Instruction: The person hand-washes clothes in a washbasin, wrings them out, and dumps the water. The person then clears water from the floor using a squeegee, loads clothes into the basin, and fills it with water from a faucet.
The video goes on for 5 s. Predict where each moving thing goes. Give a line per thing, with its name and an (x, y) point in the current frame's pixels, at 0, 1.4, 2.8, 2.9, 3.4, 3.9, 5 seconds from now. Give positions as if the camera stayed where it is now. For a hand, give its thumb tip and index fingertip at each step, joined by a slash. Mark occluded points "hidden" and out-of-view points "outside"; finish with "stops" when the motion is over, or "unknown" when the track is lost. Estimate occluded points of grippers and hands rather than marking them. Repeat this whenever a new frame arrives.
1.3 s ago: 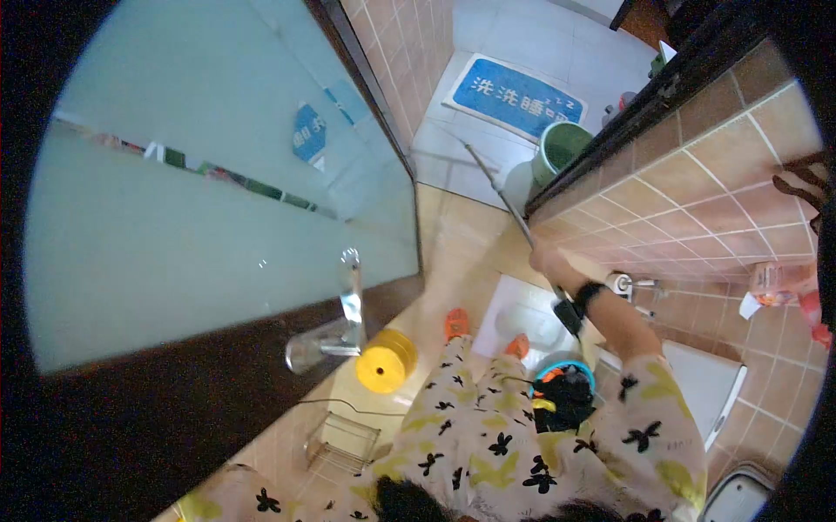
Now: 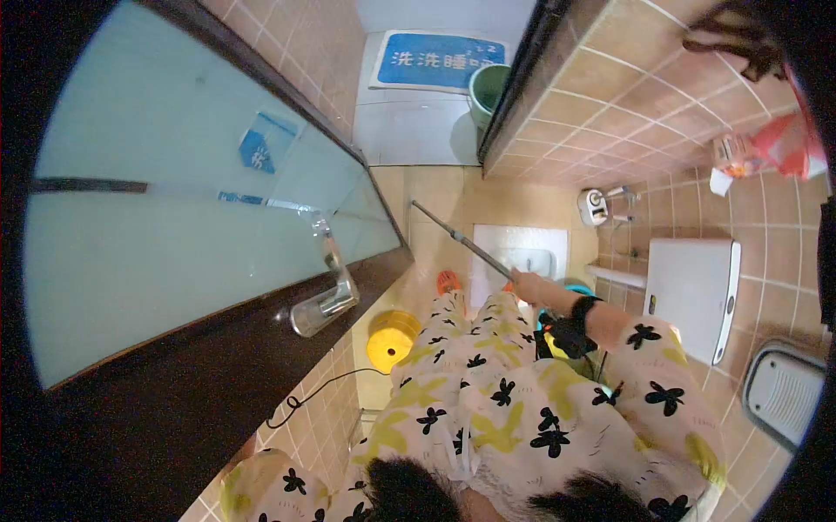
long-handled floor squeegee: (464, 241) (563, 279) (393, 287) (389, 285) (518, 275) (526, 275) (579, 314)
frosted glass door with dark frame: (229, 215) (309, 30) (451, 204) stops
left hand: (292, 313)/(286, 300) (435, 69)/(413, 69) (378, 407)/(380, 410) (376, 415)/(378, 418) (364, 416)/(367, 418) (370, 421)/(371, 422) (409, 336)/(404, 338)
right hand: (517, 289)/(512, 278) (586, 345)/(582, 342) (417, 314)/(418, 311) (421, 315)/(416, 309) (543, 340)/(543, 330) (537, 364)/(534, 355) (616, 373)/(611, 377)

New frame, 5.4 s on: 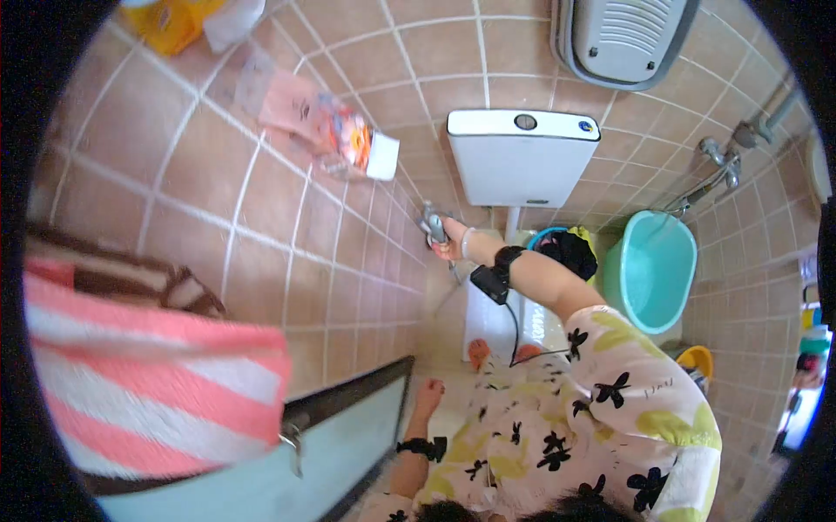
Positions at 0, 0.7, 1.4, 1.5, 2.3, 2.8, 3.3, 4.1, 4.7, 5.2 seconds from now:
long-handled floor squeegee: (443, 244) (426, 227) stops
black garment: hidden (573, 266) (573, 266) (573, 266) (585, 263) (600, 316) (629, 296) (630, 248) stops
black garment: hidden (555, 254) (555, 254) (555, 254) (555, 254) (560, 249) (625, 294) (630, 268) (630, 268) hidden
yellow garment: (583, 238) (583, 238) (583, 238) (583, 238) (583, 238) (583, 238) (583, 238) (584, 257) (668, 278) (637, 267)
bunch of pink and dark gray clothes: hidden hidden hidden hidden hidden (608, 219) (608, 219) (566, 246) (562, 256) (593, 262)
left hand: (440, 384)/(440, 385) (446, 348)/(442, 354) (578, 318)/(574, 321) (576, 321)/(572, 325) (548, 314)/(545, 319) (571, 260)/(557, 253) (626, 289)/(622, 273) (571, 259)/(550, 258) (557, 272)/(550, 273) (588, 277)/(584, 271)
right hand: (434, 228)/(433, 237) (647, 379)/(646, 381) (635, 304)/(633, 303) (621, 285)/(623, 286) (594, 253)/(592, 253) (607, 306)/(606, 304) (635, 292)/(628, 288) (583, 263)/(591, 261) (671, 278)/(677, 270) (607, 274)/(596, 277)

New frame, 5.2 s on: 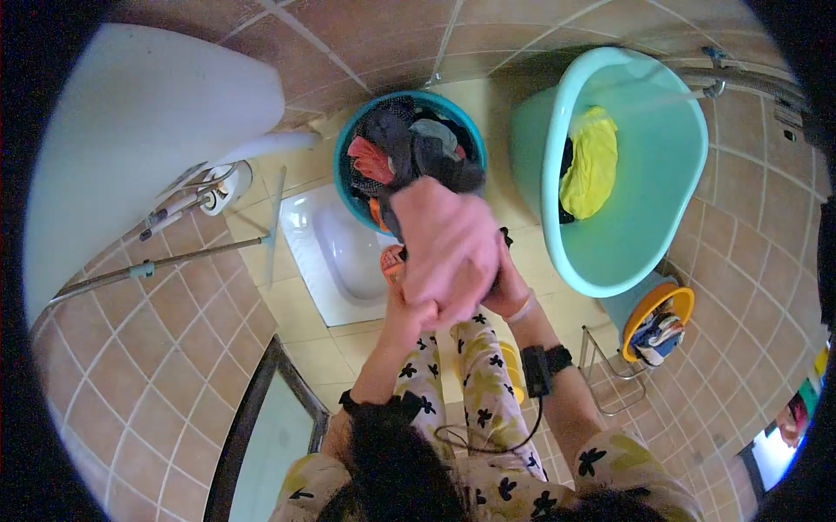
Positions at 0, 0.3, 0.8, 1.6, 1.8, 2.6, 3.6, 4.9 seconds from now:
round blue plastic basin: (410, 163) (410, 163) (410, 163) (410, 163) (410, 163) (410, 163) (408, 163) (407, 188)
bunch of pink and dark gray clothes: (447, 241) (637, 350) (690, 217) (582, 145) (582, 145) (582, 145) hidden hidden
bunch of orange and pale clothes: (378, 211) (378, 211) (378, 211) (408, 211) (408, 215) (646, 288) (577, 151) hidden
bunch of coral, light gray and checked clothes: (398, 146) (398, 146) (398, 146) (398, 146) (398, 146) (398, 146) (407, 156) (593, 159)
left hand: (434, 300)/(427, 265) (611, 432)/(629, 391) (682, 274)/(668, 222) (399, 205)/(380, 208) (398, 213)/(393, 213) (649, 392)/(668, 366) (371, 214)/(367, 220) (378, 242)/(377, 241)
right hand: (503, 239)/(476, 241) (620, 338)/(597, 324) (686, 234)/(671, 235) (467, 223)/(457, 224) (453, 229)/(447, 230) (653, 305)/(640, 275) (395, 172)/(383, 139) (499, 250)/(512, 221)

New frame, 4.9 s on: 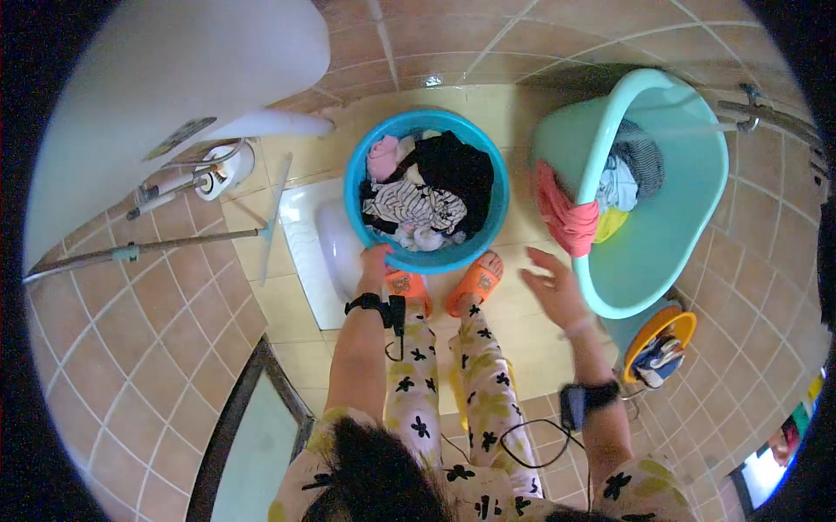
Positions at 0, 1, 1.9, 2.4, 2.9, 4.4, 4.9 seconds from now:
round blue plastic basin: (426, 191) (425, 191) (619, 399) (718, 357) (717, 314) (536, 381) (769, 331)
pile of striped, black and pink clothes: (426, 191) (426, 190) (605, 393) (723, 250) hidden (575, 163) (575, 163)
left hand: (388, 246)/(387, 245) (384, 244)/(380, 243) (492, 392)/(480, 360) (585, 364)/(574, 342) (581, 380)/(565, 358) (466, 464)/(457, 380) (769, 445)/(766, 369)
right hand: (530, 268)/(545, 238) (483, 212)/(513, 201) (643, 457)/(647, 445) (797, 361)/(791, 374) unknown

